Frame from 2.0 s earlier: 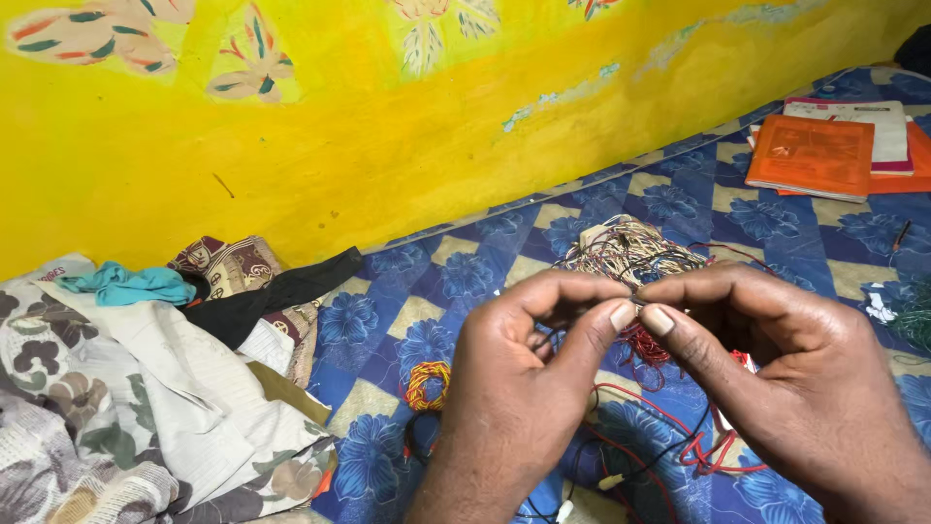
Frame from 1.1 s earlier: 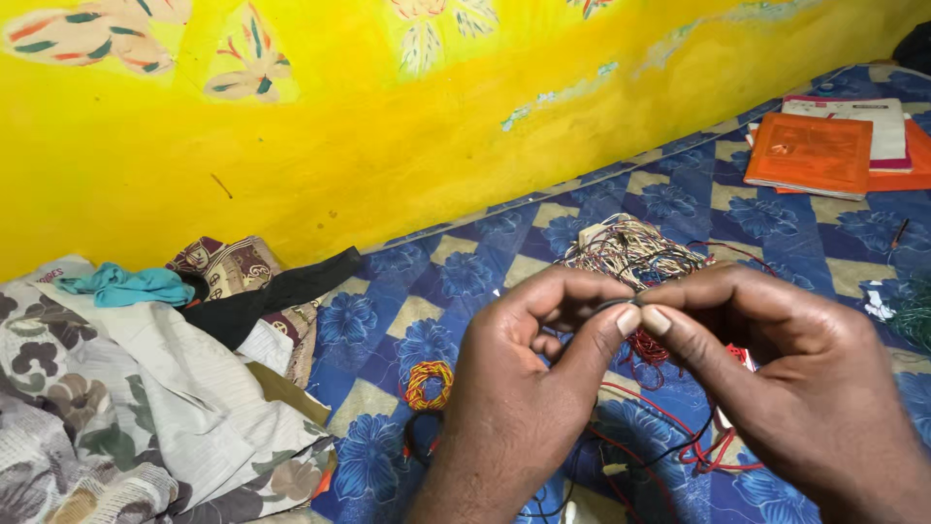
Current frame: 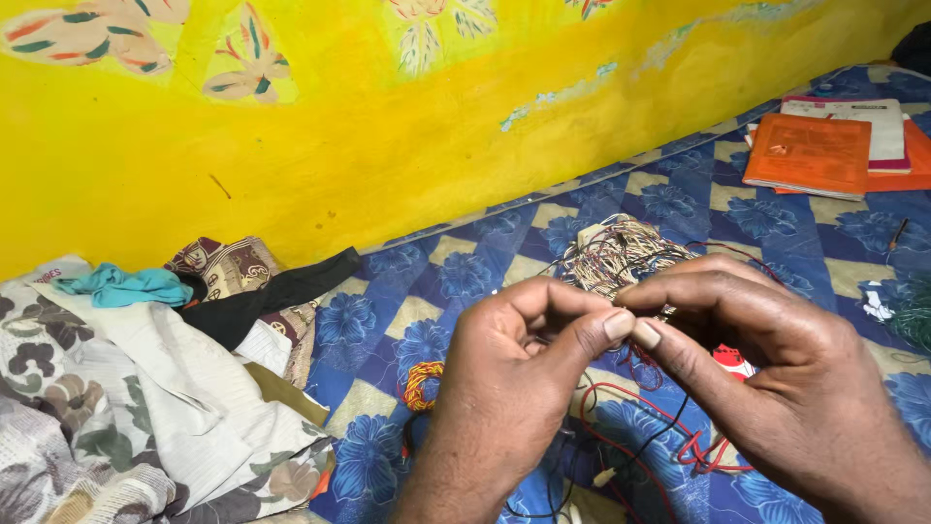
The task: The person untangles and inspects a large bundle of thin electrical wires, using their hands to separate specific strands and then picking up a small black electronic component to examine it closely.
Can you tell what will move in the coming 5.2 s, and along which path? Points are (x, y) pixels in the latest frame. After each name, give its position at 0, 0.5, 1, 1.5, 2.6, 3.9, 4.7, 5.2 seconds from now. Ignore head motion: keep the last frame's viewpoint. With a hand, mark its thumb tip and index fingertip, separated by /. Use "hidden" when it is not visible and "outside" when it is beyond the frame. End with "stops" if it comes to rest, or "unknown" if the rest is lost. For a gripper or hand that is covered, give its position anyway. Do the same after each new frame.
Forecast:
left hand: (622, 322)/(617, 324) (592, 296)/(600, 301) (568, 281)/(592, 305) (550, 267)/(591, 301) (560, 269)/(586, 294) (590, 314)/(593, 322) (536, 276)/(548, 268) (559, 295)/(570, 287)
right hand: (655, 342)/(640, 312) (673, 322)/(664, 297) (673, 323)/(658, 298) (678, 320)/(659, 298) (678, 326)/(660, 298) (673, 323)/(659, 299) (670, 324)/(656, 299) (670, 322)/(664, 297)

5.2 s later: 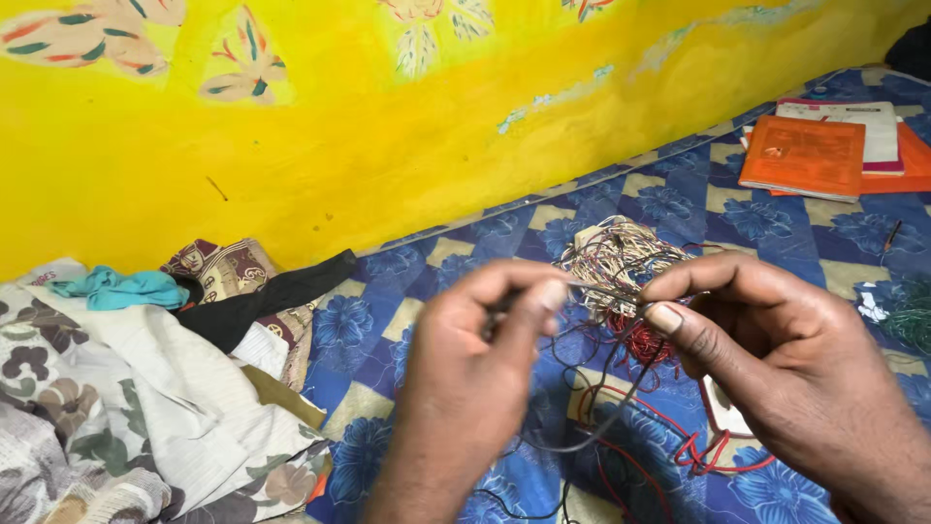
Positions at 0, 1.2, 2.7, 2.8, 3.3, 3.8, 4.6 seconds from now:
left hand: (558, 295)/(569, 288) (634, 350)/(634, 330) (574, 289)/(597, 299) (548, 285)/(574, 295) (479, 258)/(512, 250) (523, 290)/(475, 266) (601, 343)/(575, 312)
right hand: (669, 322)/(663, 297) (673, 321)/(654, 298) (681, 300)/(671, 299) (684, 293)/(673, 292) (710, 273)/(687, 276) (705, 274)/(673, 253) (678, 295)/(645, 265)

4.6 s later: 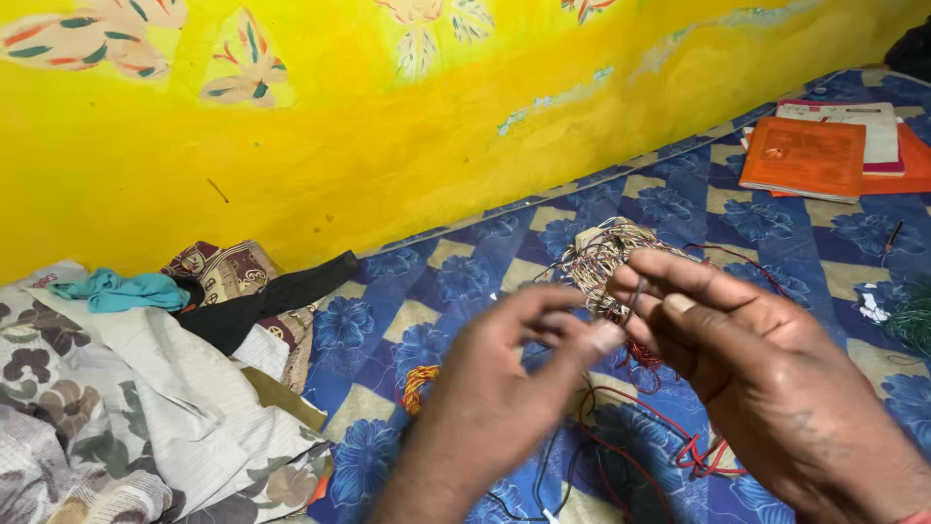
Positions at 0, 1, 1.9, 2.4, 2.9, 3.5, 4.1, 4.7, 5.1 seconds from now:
thin black wire with white connectors: (630, 310) (583, 292) (630, 300) (620, 304) (630, 293) (629, 299) (628, 300) (631, 305) (621, 299)
left hand: (602, 349)/(576, 317) (493, 278)/(507, 271) (506, 311)/(491, 266) (608, 319)/(620, 325) (607, 307)/(617, 304) (614, 318)/(622, 291) (607, 318)/(619, 293) (623, 331)/(628, 298) (609, 323)/(621, 292)
right hand: (677, 300)/(644, 270) (649, 332)/(635, 334) (664, 323)/(667, 297) (659, 333)/(640, 296) (666, 322)/(659, 296) (667, 326)/(655, 300) (668, 323)/(655, 297) (661, 334)/(653, 311) (665, 333)/(656, 303)

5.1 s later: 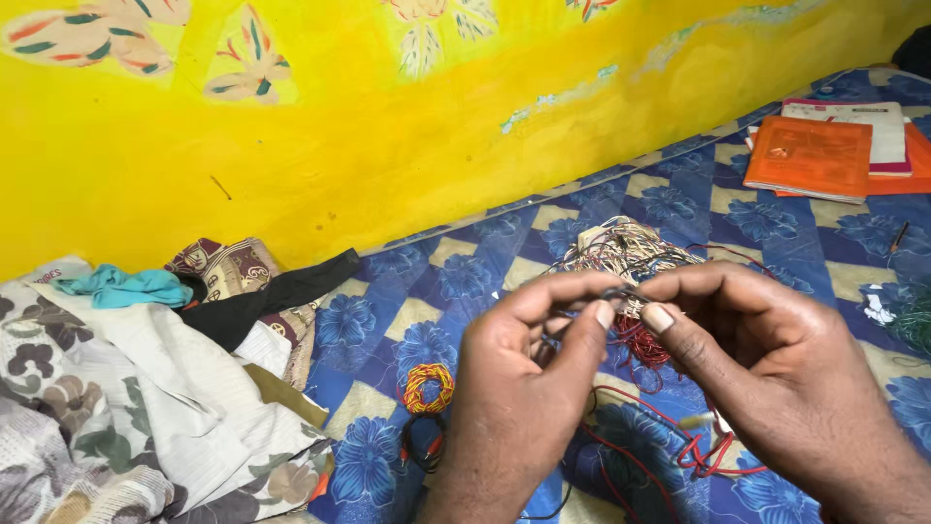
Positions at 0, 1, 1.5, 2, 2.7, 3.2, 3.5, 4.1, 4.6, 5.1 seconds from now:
thin black wire with white connectors: (623, 294) (629, 310) (632, 297) (625, 295) (592, 310) (547, 323) stops
left hand: (609, 318)/(623, 287) (625, 321)/(631, 306) (613, 321)/(616, 303) (604, 311)/(606, 292) (561, 292)/(560, 272) (522, 277)/(520, 259) (525, 280)/(524, 267) (513, 273)/(513, 260) (510, 281)/(510, 266) (497, 284)/(495, 262)
right hand: (666, 329)/(657, 299) (652, 340)/(638, 316) (669, 323)/(664, 299) (666, 330)/(650, 295) (638, 330)/(626, 305) (598, 370)/(587, 354) (559, 409)/(554, 375) (624, 307)/(620, 288) (574, 457)/(557, 452) (571, 439)/(540, 426)

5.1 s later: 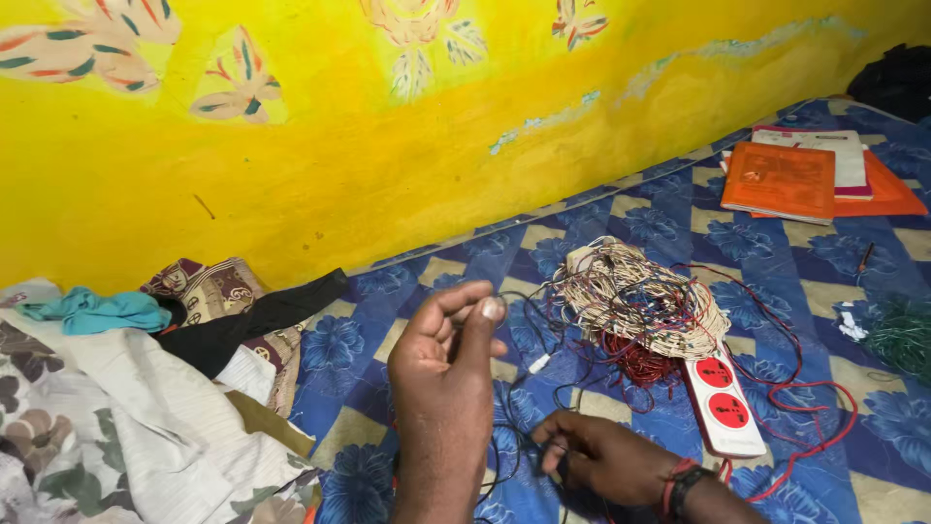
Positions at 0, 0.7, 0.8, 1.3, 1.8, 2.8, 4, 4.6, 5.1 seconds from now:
thin black wire with white connectors: (538, 342) (544, 351) (547, 350) (539, 241) (528, 358) (540, 398) (549, 407) (547, 394) (572, 410)
left hand: (492, 310)/(489, 286) (489, 304)/(488, 289) (487, 312)/(486, 295) (461, 304)/(457, 288) (434, 322)/(433, 307) (429, 317)/(433, 305) (363, 321)/(359, 306) (472, 329)/(475, 317) (527, 347)/(533, 335)
right hand: (567, 465)/(534, 453) (589, 409)/(575, 392) (591, 408)/(586, 402) (657, 275)/(638, 279) (575, 337)/(570, 355) (606, 365)/(591, 359) (672, 316)/(667, 340) (600, 395)/(614, 397) (621, 378)/(627, 377)

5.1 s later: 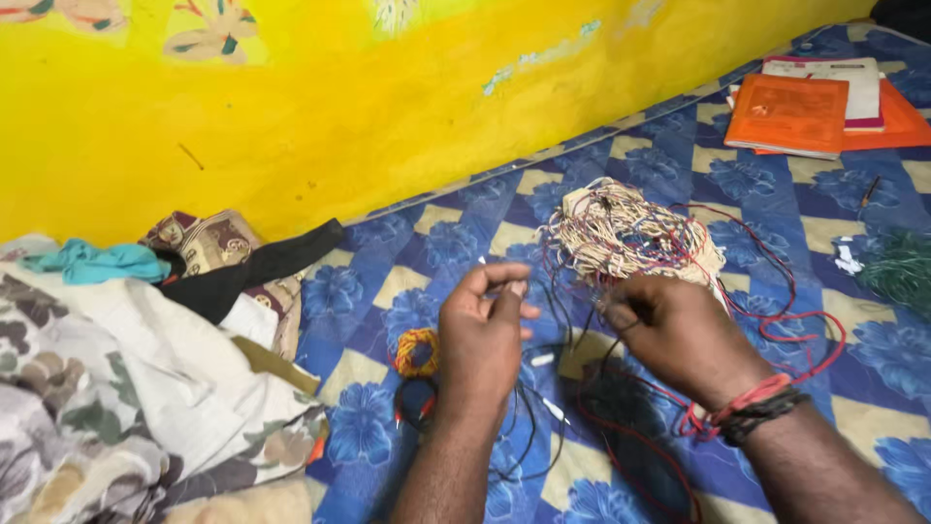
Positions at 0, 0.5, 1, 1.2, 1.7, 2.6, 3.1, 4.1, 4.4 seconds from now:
thin black wire with white connectors: (564, 342) (587, 358) (574, 334) (568, 324) (581, 245) (582, 263) (596, 254) (677, 229) (667, 225)
left hand: (521, 284)/(527, 273) (537, 309)/(545, 296) (563, 343)/(573, 322) (558, 329)/(566, 310) (569, 254)/(575, 252) (576, 278)/(578, 266) (583, 266)/(595, 257) (648, 257)/(655, 224) (637, 243)/(638, 223)
right hand: (611, 312)/(617, 312) (652, 350)/(653, 330) (591, 342)/(586, 306) (580, 332)/(567, 315) (599, 265)/(587, 242) (599, 276)/(598, 267) (622, 265)/(613, 250) (704, 234)/(709, 220) (696, 234)/(697, 223)

